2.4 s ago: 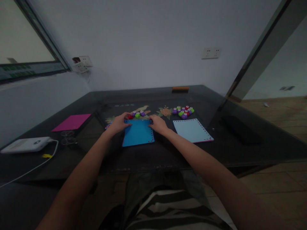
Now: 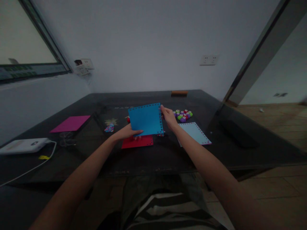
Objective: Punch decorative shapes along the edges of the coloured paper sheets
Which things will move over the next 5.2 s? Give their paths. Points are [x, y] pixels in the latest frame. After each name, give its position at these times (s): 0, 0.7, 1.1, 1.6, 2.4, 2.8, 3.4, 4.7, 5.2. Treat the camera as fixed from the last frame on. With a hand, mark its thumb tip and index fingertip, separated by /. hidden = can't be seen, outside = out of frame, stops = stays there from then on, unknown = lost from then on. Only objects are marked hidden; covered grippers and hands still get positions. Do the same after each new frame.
bright blue paper sheet: [146, 119] [140, 113] [131, 106] [118, 101] [120, 101] [122, 102] [130, 104] [149, 112] [149, 112]
small purple craft punch: [142, 116] [142, 116] [142, 116] [142, 116] [142, 116] [142, 115] [148, 116] [164, 126] [164, 126]
left hand: [144, 132]/[140, 135] [140, 126]/[137, 127] [133, 119]/[132, 120] [127, 114]/[126, 113] [128, 114]/[128, 115] [129, 115]/[129, 115] [137, 118]/[136, 116] [153, 127]/[150, 120] [153, 128]/[150, 120]
right hand: [161, 106]/[159, 113] [154, 111]/[157, 117] [152, 115]/[152, 118] [144, 118]/[143, 113] [142, 119]/[142, 115] [141, 119]/[143, 115] [146, 120]/[146, 117] [163, 127]/[163, 125] [163, 128]/[165, 126]

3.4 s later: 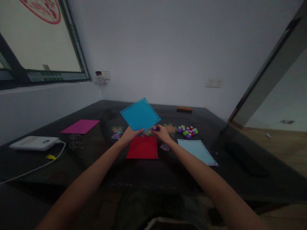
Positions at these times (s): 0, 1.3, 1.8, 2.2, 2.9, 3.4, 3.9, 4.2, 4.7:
bright blue paper sheet: [141, 116] [157, 125] [158, 125] [161, 127] stops
small purple craft punch: [156, 128] [171, 141] [171, 141] [171, 141] [174, 140] stops
left hand: [145, 130]/[144, 128] [160, 140]/[157, 133] [160, 141]/[157, 133] [161, 143]/[159, 136] [162, 144]/[160, 139] [162, 143]/[159, 142] stops
right hand: [152, 132]/[153, 129] [171, 142]/[170, 140] [171, 143]/[172, 141] [170, 143]/[171, 142] [172, 141]/[173, 141] stops

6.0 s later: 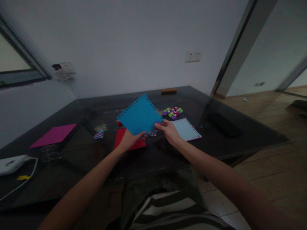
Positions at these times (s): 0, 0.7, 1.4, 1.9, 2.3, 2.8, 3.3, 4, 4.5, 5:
bright blue paper sheet: [141, 116] [138, 114] [137, 113] [137, 114] [137, 113] [136, 113] [136, 113] [135, 113] [136, 114] [136, 115]
small purple craft punch: [157, 124] [155, 124] [155, 125] [156, 125] [153, 129] [154, 127] [158, 124] [159, 119] [184, 108] [170, 113]
left hand: [146, 131]/[142, 124] [143, 129]/[142, 130] stops
right hand: [155, 125]/[156, 122] [153, 126]/[154, 124] [154, 122]/[153, 127] [157, 119]/[153, 126] [152, 124]/[154, 131] [154, 121]/[153, 128] [153, 128]/[153, 122] [156, 124]/[156, 118] [181, 111]/[181, 109] [167, 117]/[167, 115]

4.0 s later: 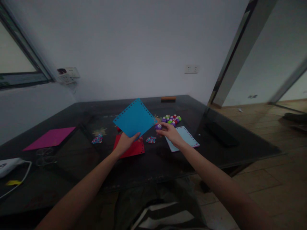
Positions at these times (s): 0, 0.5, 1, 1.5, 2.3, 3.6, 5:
bright blue paper sheet: [135, 119] [136, 120] [137, 121] [138, 122] [166, 120] [181, 136] [180, 139]
small purple craft punch: [159, 127] [183, 117] [169, 120] [167, 120] hidden [166, 123] [166, 123]
left hand: [140, 133]/[139, 133] [141, 134]/[140, 136] [142, 134]/[140, 136] [142, 135]/[140, 136] [164, 133]/[161, 138] [166, 141]/[166, 136] [169, 147]/[169, 138]
right hand: [156, 131]/[155, 125] [179, 119]/[180, 117] [166, 124]/[166, 122] [167, 123]/[165, 119] [181, 120]/[178, 121] [186, 130]/[185, 125] [187, 132]/[186, 128]

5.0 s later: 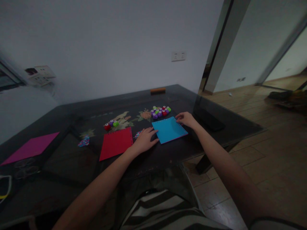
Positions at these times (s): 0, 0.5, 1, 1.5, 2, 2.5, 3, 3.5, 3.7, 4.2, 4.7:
left hand: [158, 140]/[158, 131] [158, 137]/[157, 129] [165, 142]/[168, 137] stops
right hand: [177, 122]/[176, 119] [175, 119]/[174, 117] [165, 118]/[165, 118] [165, 118]/[164, 119] [156, 118]/[155, 118] [141, 130]/[140, 131] [141, 134]/[140, 131] [158, 117]/[158, 116] [173, 114]/[172, 114] [170, 117]/[169, 117] [170, 117]/[170, 118]

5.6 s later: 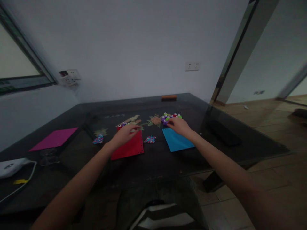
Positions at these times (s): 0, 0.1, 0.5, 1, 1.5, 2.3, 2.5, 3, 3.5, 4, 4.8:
red paper sheet: [129, 145] [129, 145] [128, 145] [127, 145] [127, 144] [127, 144] [127, 144] [127, 140] [135, 126] [152, 121] [150, 122]
left hand: [138, 131]/[141, 129] [126, 131]/[129, 130] [125, 141]/[124, 133] [124, 142]/[124, 134] [121, 138]/[122, 132] [120, 137]/[122, 133] [120, 134]/[119, 134] [119, 129]/[116, 128] [131, 129]/[132, 127] [145, 124]/[146, 124] [144, 127]/[143, 131]
right hand: [168, 125]/[168, 125] [159, 128]/[158, 128] [137, 139]/[139, 132] [137, 140]/[138, 132] [137, 139]/[138, 130] [137, 140]/[138, 131] [137, 139]/[137, 130] [136, 134]/[136, 130] [143, 122]/[146, 121] [161, 118]/[161, 118] [158, 128]/[159, 127]

